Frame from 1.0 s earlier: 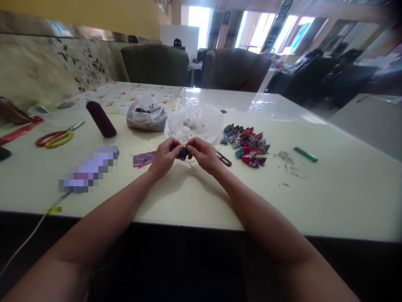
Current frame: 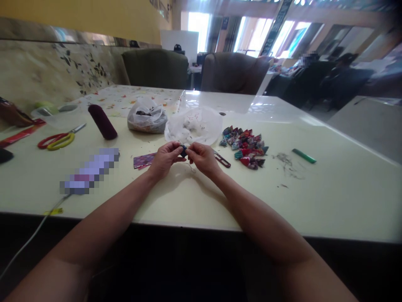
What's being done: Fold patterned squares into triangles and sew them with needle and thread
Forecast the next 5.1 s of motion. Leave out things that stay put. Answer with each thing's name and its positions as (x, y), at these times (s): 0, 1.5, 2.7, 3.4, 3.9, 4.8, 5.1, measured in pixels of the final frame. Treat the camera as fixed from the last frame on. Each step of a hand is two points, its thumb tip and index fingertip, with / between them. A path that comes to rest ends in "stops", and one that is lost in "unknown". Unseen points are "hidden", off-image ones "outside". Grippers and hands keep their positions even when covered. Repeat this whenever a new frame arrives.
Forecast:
dark blue patterned fabric triangle: (184, 152) (186, 152) (191, 158) stops
left hand: (185, 148)/(182, 147) (186, 154)/(182, 157) (190, 159)/(192, 157) stops
right hand: (186, 149)/(190, 156) (190, 151)/(193, 154) stops

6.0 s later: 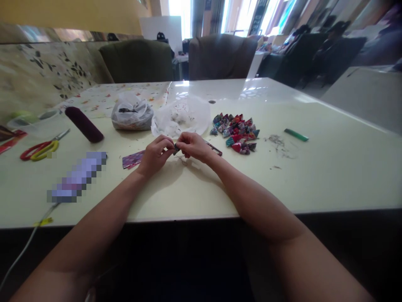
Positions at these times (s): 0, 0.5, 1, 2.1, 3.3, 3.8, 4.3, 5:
dark blue patterned fabric triangle: (176, 149) (175, 149) (174, 150) (178, 150) (174, 144) (170, 145) stops
needle with thread: (182, 157) (181, 158) (181, 158) (182, 158) (179, 156) (177, 155) (176, 145) (181, 148)
left hand: (176, 150)/(173, 151) (174, 148)/(172, 150) (174, 148)/(172, 150) (175, 150)/(174, 148) (172, 145)/(170, 141) (172, 142)/(170, 140) (170, 140)/(167, 138) (171, 142)/(168, 142)
right hand: (178, 145)/(180, 147) (178, 145)/(179, 147) (175, 146)/(176, 149) (182, 146)/(179, 146) (179, 140)/(179, 143) (174, 140)/(176, 146) (175, 137)/(176, 139) (182, 136)/(185, 139)

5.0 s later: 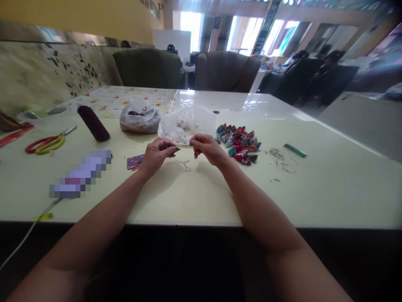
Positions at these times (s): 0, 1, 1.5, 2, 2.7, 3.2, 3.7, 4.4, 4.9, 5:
dark blue patterned fabric triangle: (175, 149) (175, 152) (173, 155) (171, 152) (168, 145) (172, 145) (177, 148) stops
small dark thread snips: hidden hidden (208, 152) (214, 144) (222, 152) (189, 148) stops
needle with thread: (187, 154) (194, 152) (192, 153) (189, 152) (199, 156) (182, 152) stops
left hand: (179, 148)/(175, 147) (180, 150)/(176, 150) (178, 152)/(174, 152) (176, 149)/(173, 149) (171, 142)/(167, 142) (176, 143)/(172, 143) (180, 147)/(177, 146) stops
right hand: (189, 142)/(191, 146) (193, 137)/(196, 139) (212, 152)/(211, 151) (215, 151)/(212, 146) (220, 153)/(225, 160) (191, 145)/(188, 156) stops

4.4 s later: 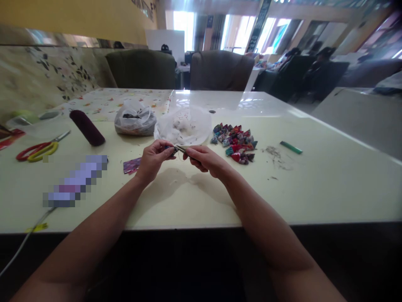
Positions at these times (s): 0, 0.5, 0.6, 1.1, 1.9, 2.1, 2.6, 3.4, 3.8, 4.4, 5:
small dark thread snips: (182, 150) (183, 151) (183, 151) (182, 151) (182, 152) (182, 151) (183, 150) (182, 150) (182, 151) (184, 148) (204, 151)
needle with thread: (178, 156) (179, 157) (179, 157) hidden hidden hidden (181, 161) (180, 162) (180, 163) (181, 167) (181, 169)
right hand: (185, 148)/(186, 159) (185, 149)/(186, 160) (184, 148)/(186, 160) (183, 148)/(185, 159) (183, 150)/(187, 160) (182, 150)/(187, 160) (183, 147)/(188, 158) (182, 149)/(187, 159) (181, 149)/(188, 159) (183, 147)/(188, 157) (204, 153)/(207, 151)

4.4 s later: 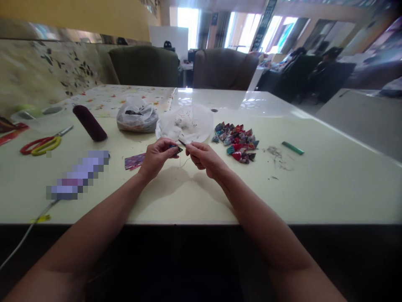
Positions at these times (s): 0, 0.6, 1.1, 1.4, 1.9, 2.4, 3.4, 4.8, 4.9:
dark blue patterned fabric triangle: (178, 150) (179, 151) (179, 151) (178, 150) (176, 150) (175, 151) (180, 150) (184, 156) (184, 157)
small dark thread snips: (185, 145) (206, 149) (216, 150) stops
left hand: (180, 149)/(177, 147) (181, 150)/(178, 147) (184, 153)/(181, 148) (184, 153)/(181, 149) (184, 153)/(180, 149) (183, 153)/(180, 150) (185, 153)/(183, 148) (183, 154)/(183, 153) (184, 155)/(183, 153)
right hand: (185, 144)/(190, 154) (205, 151)/(208, 149) (185, 150)/(177, 148) (181, 153)/(176, 152) (181, 152)/(176, 151) (181, 154)/(175, 152) (184, 150)/(182, 152) (187, 152)/(186, 156) (187, 152)/(186, 156)

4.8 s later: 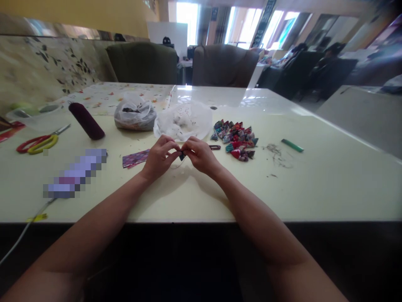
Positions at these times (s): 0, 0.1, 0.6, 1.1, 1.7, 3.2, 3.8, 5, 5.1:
left hand: (181, 152)/(181, 151) (181, 153)/(181, 151) (181, 153)/(177, 154) (179, 148)/(172, 150) (179, 151)/(173, 150) (180, 150)/(178, 153) (179, 150)/(179, 153) (180, 148)/(174, 145) (181, 149)/(177, 145)
right hand: (185, 150)/(184, 154) (185, 150)/(184, 154) (183, 150)/(183, 155) (188, 143)/(186, 142) (184, 149)/(187, 153) (183, 150)/(187, 154) (180, 151)/(181, 153) (183, 148)/(184, 151) (184, 148)/(185, 151)

